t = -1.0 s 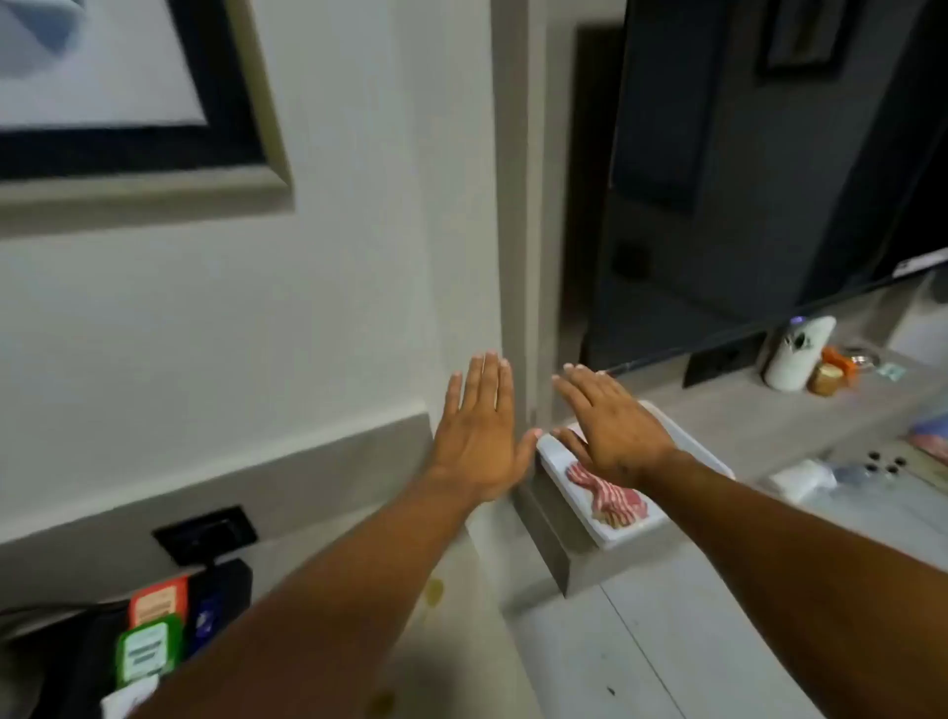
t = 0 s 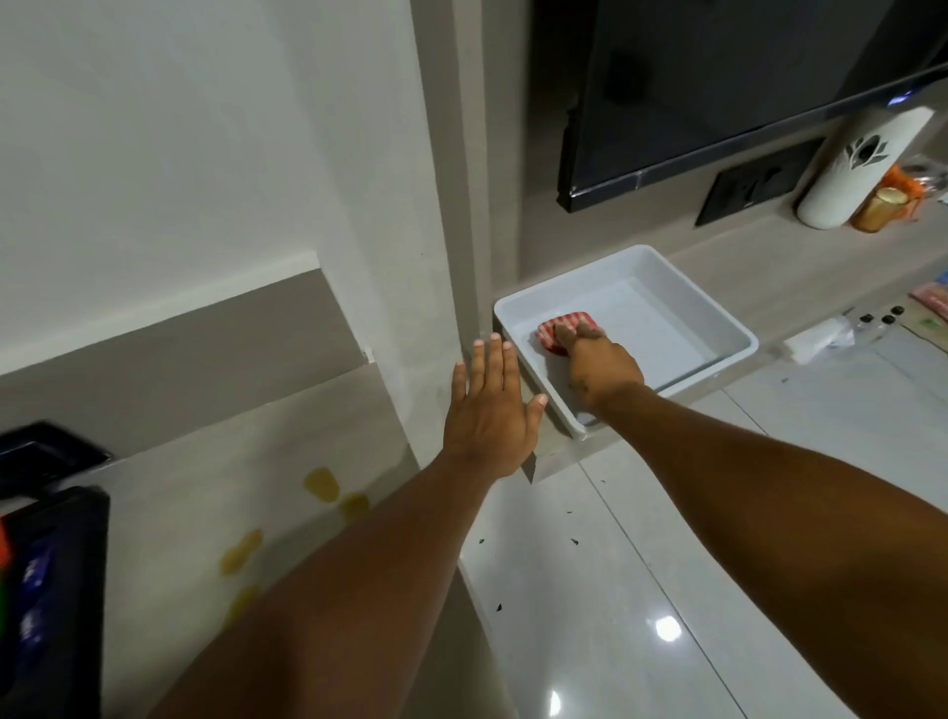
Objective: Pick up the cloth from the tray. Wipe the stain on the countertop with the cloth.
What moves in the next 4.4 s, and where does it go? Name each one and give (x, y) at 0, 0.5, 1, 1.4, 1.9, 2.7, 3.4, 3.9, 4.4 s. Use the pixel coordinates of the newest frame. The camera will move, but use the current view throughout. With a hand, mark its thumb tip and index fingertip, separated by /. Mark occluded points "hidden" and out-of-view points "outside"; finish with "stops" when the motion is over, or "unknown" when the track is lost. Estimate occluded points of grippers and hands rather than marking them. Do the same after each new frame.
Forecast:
red and white striped cloth: (572, 335) (400, 548) outside (352, 537) (267, 487) (225, 501) (134, 530) (236, 515) (308, 559)
left hand: (541, 395)/(505, 345) (369, 615)/(324, 527) outside outside outside outside outside outside outside
right hand: (561, 368)/(563, 330) (422, 573)/(409, 501) outside/(366, 686) (353, 538)/(390, 493) (248, 478)/(274, 438) (253, 492)/(251, 470) (153, 530)/(156, 508) (259, 507)/(252, 486) (359, 566)/(328, 522)

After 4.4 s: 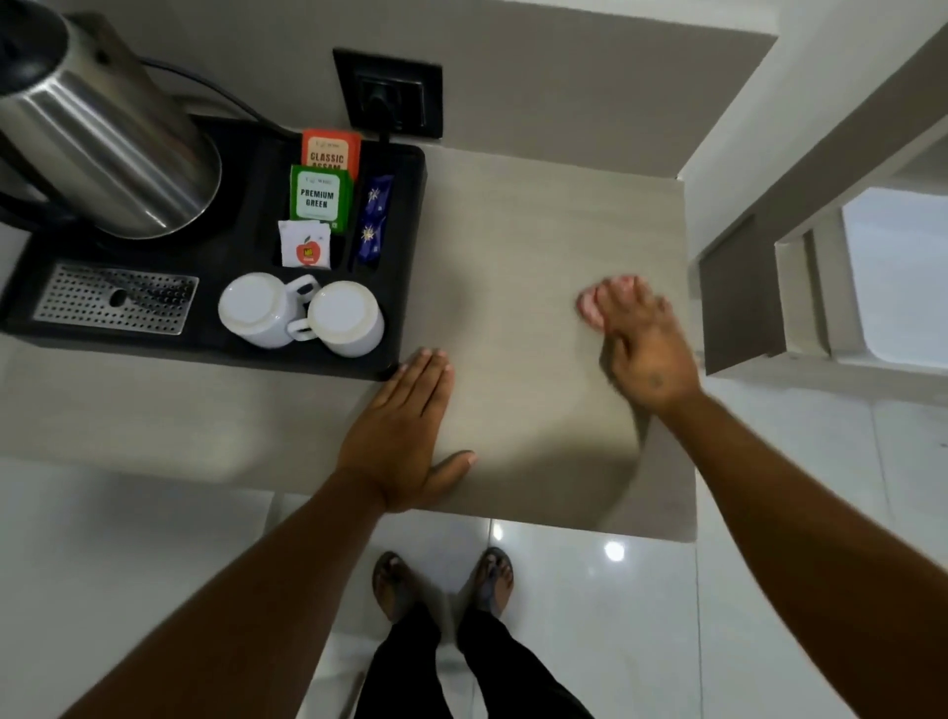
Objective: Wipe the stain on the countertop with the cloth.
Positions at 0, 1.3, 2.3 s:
red and white striped cloth: (610, 308) (655, 388) (491, 248)
left hand: (469, 451)/(445, 364) (450, 438)/(441, 375) (447, 431)/(443, 372)
right hand: (621, 341)/(604, 294) (634, 399)/(648, 356) (481, 274)/(472, 236)

